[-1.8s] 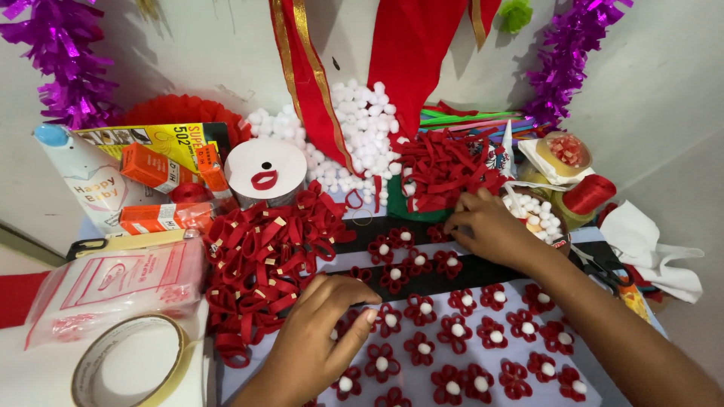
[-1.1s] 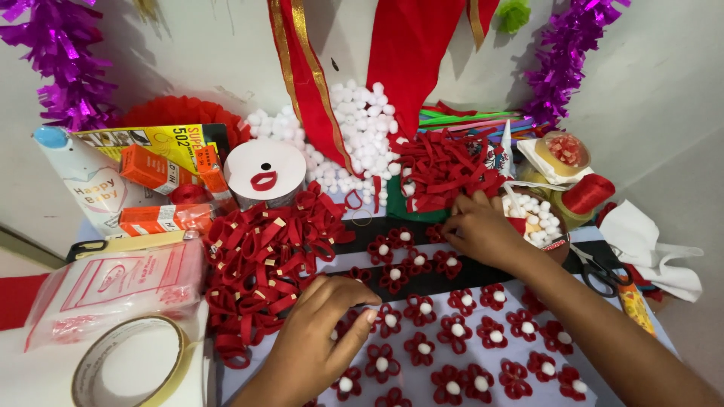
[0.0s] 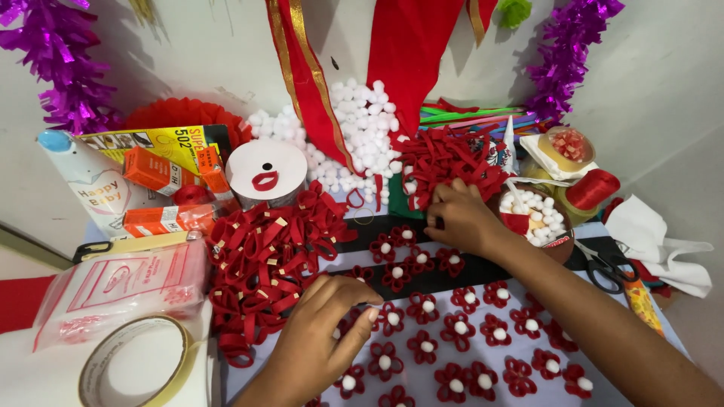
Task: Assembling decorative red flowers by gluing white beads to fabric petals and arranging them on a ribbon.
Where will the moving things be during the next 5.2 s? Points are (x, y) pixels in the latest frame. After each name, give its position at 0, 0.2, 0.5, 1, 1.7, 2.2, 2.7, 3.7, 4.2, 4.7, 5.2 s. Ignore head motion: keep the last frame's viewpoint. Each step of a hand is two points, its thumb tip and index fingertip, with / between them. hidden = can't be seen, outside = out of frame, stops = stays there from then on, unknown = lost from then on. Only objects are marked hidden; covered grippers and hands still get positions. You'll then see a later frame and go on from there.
bunch of red fabric strips: (448, 162) (448, 162) (448, 162) (448, 162) (448, 162) (433, 161) (446, 161) (447, 169) stops
left hand: (375, 312)/(378, 302) (374, 312)/(377, 301) (375, 310)/(378, 302) (356, 296)/(363, 296) (293, 274)/(306, 270) (300, 273)/(312, 270) (299, 273)/(310, 270) (300, 268)/(308, 267) (304, 279)/(312, 276) (320, 287)/(328, 283) (312, 287)/(322, 286)
right hand: (425, 232)/(437, 230) (426, 232)/(439, 233) (424, 221)/(437, 230) (449, 218)/(437, 223) (365, 206)/(350, 196) (441, 192)/(431, 174) (476, 153)/(478, 151) (517, 186)/(493, 172) (710, 393)/(687, 377) (660, 394)/(651, 383) (641, 387)/(631, 377)

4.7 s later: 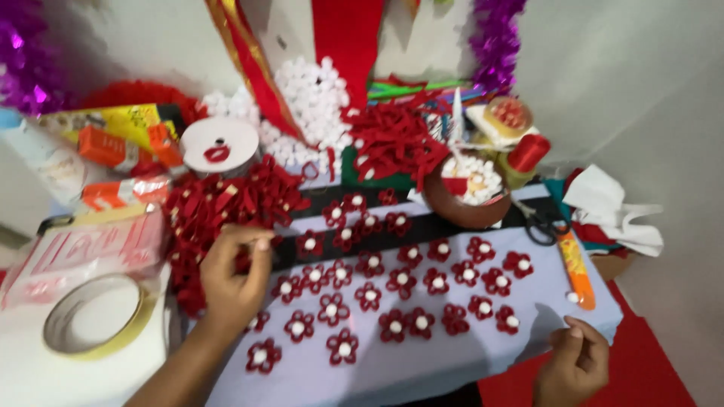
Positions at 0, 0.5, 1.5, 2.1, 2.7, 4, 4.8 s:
black-handled scissors: (537, 222) (537, 222) (537, 222) (541, 227) (600, 275) (250, 264) (259, 269)
white pom-pom bead: (572, 297) (572, 297) (572, 297) (572, 297) (572, 297) (552, 304) (458, 320)
left hand: (260, 240)/(269, 238) (251, 239)/(261, 238) (194, 216)/(202, 217) (214, 216)/(222, 216) (224, 221)/(229, 223) (242, 231)/(263, 244) (255, 233)/(274, 247)
right hand: (578, 329)/(572, 321) (562, 325)/(554, 317) (544, 249)/(551, 233) (541, 236)/(552, 230) (607, 302)/(602, 295) (550, 314)/(553, 296) (458, 328)/(460, 311)

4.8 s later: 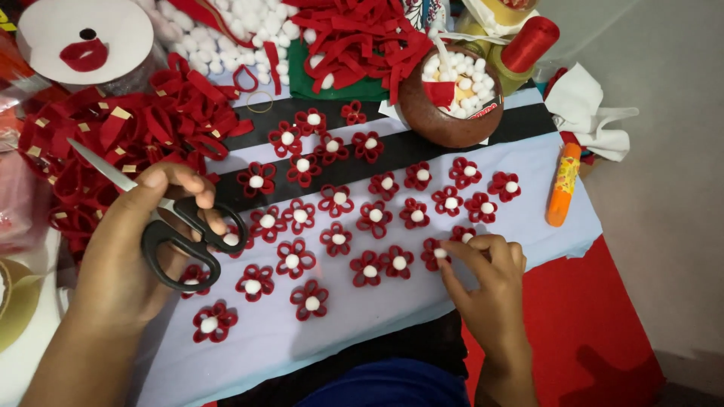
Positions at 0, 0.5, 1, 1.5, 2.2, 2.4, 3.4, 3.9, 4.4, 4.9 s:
black-handled scissors: (175, 223) (171, 222) (171, 222) (189, 270) (222, 306) (231, 315) (397, 28) (358, 16) outside outside
left hand: (160, 172)/(196, 189) (153, 173)/(190, 187) (153, 171)/(191, 186) (188, 233)/(239, 220) (273, 321)/(287, 240) (197, 342)/(279, 234) (190, 193)/(209, 181) (197, 190)/(216, 179) stops
right hand: (439, 260)/(442, 242) (438, 265)/(445, 239) (441, 275)/(446, 252) (389, 373)/(377, 349) (271, 315)/(284, 273) (285, 313)/(295, 264) (388, 63)/(393, 53) (383, 42)/(383, 35) outside outside

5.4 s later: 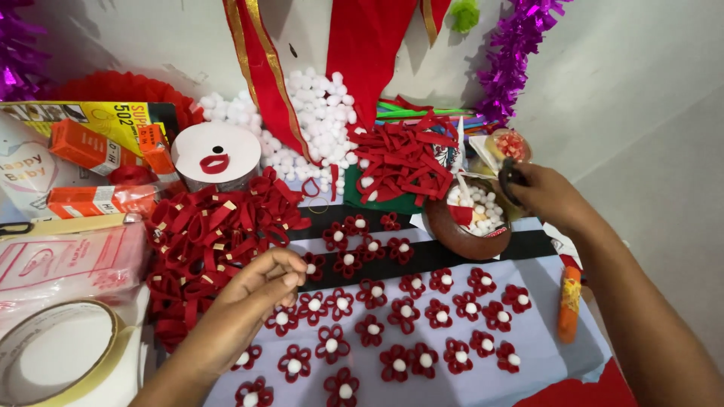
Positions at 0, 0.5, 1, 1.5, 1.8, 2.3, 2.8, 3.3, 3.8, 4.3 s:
black-handled scissors: (502, 177) (483, 210) (488, 218) stops
small red fabric piece: hidden hidden hidden (434, 188) (424, 210) (342, 317) (340, 337) (347, 327) (354, 332) (545, 306)
left hand: (292, 280)/(305, 273) (291, 278)/(305, 272) (295, 280)/(309, 277) (302, 282)/(312, 280) (310, 293)/(321, 286) (335, 321)/(335, 325) (340, 330)/(332, 337) (342, 330)/(336, 334) (347, 339)/(339, 344) (312, 304)/(320, 288)
right hand: (505, 186)/(499, 185) (482, 223)/(500, 228) (416, 208)/(426, 198) (442, 182)/(435, 185) (430, 223)/(425, 220) (348, 324)/(348, 331) (352, 336)/(348, 324) (353, 341)/(354, 334) (361, 337)/(359, 314) (553, 315)/(555, 307)

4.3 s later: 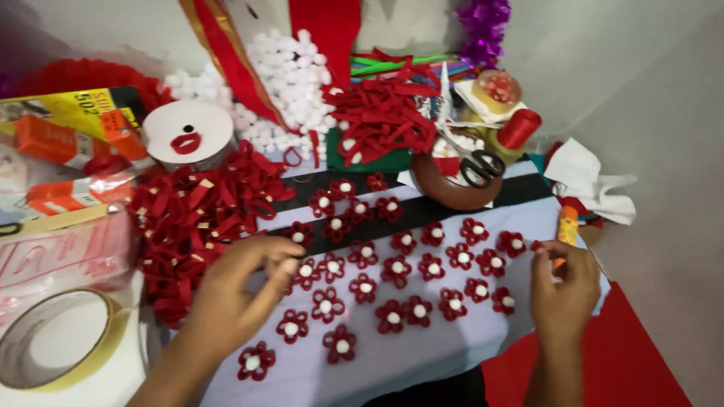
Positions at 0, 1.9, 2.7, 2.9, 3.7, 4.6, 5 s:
black-handled scissors: (475, 163) outside outside outside outside outside outside
roll of yellowish tape: (59, 341) outside outside outside outside outside outside
small red fabric piece: (536, 245) (538, 288) stops
left hand: (291, 265)/(298, 250) outside outside outside outside outside/(432, 406) outside
right hand: (544, 253)/(546, 246) outside outside outside/(477, 386) outside/(415, 386) outside/(428, 405) outside

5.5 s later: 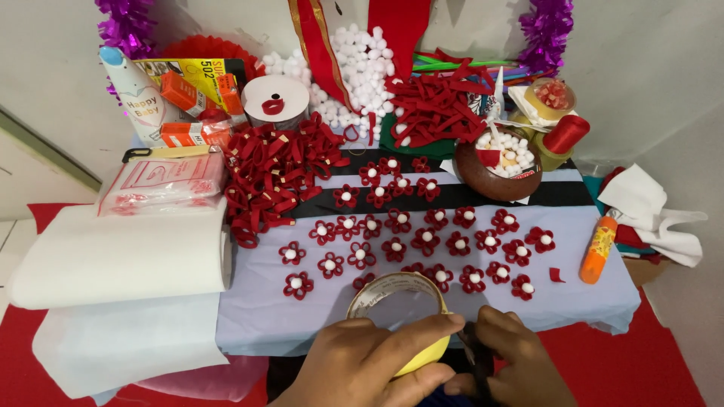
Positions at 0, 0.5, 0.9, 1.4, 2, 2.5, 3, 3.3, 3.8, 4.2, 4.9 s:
black-handled scissors: (473, 356) (486, 344) (474, 328) (448, 339) (441, 341) (614, 263) (603, 212) (571, 201) (560, 213) stops
roll of yellowish tape: (398, 322) (353, 293) (163, 232) stops
small red fabric piece: (557, 275) (557, 275) (557, 275) (557, 275) (557, 275) (557, 275) (557, 275) (557, 275) (557, 275) (546, 268) (417, 307)
small yellow piece of tape: hidden (472, 292) (465, 287) (417, 307) (403, 312) (379, 302) (381, 316) (383, 321) (375, 312) (383, 307) (401, 290)
left hand: (445, 365)/(449, 315) (381, 327)/(373, 274) (190, 250)/(173, 213) (316, 283)/(321, 264) (397, 304)/(394, 304) (369, 313)/(377, 300) (372, 327)/(377, 318) (373, 331)/(380, 321) (363, 323)/(370, 314) (373, 320)/(380, 306) (402, 310)/(395, 289)
right hand: (446, 385)/(465, 351) (455, 363)/(489, 357) (449, 352)/(479, 354) (426, 366)/(447, 340) (425, 367)/(456, 345) (608, 271)/(607, 274) (607, 226)/(617, 245) (567, 210)/(585, 223) (570, 267)/(561, 266) (553, 284)/(551, 279) (421, 319)/(415, 313)

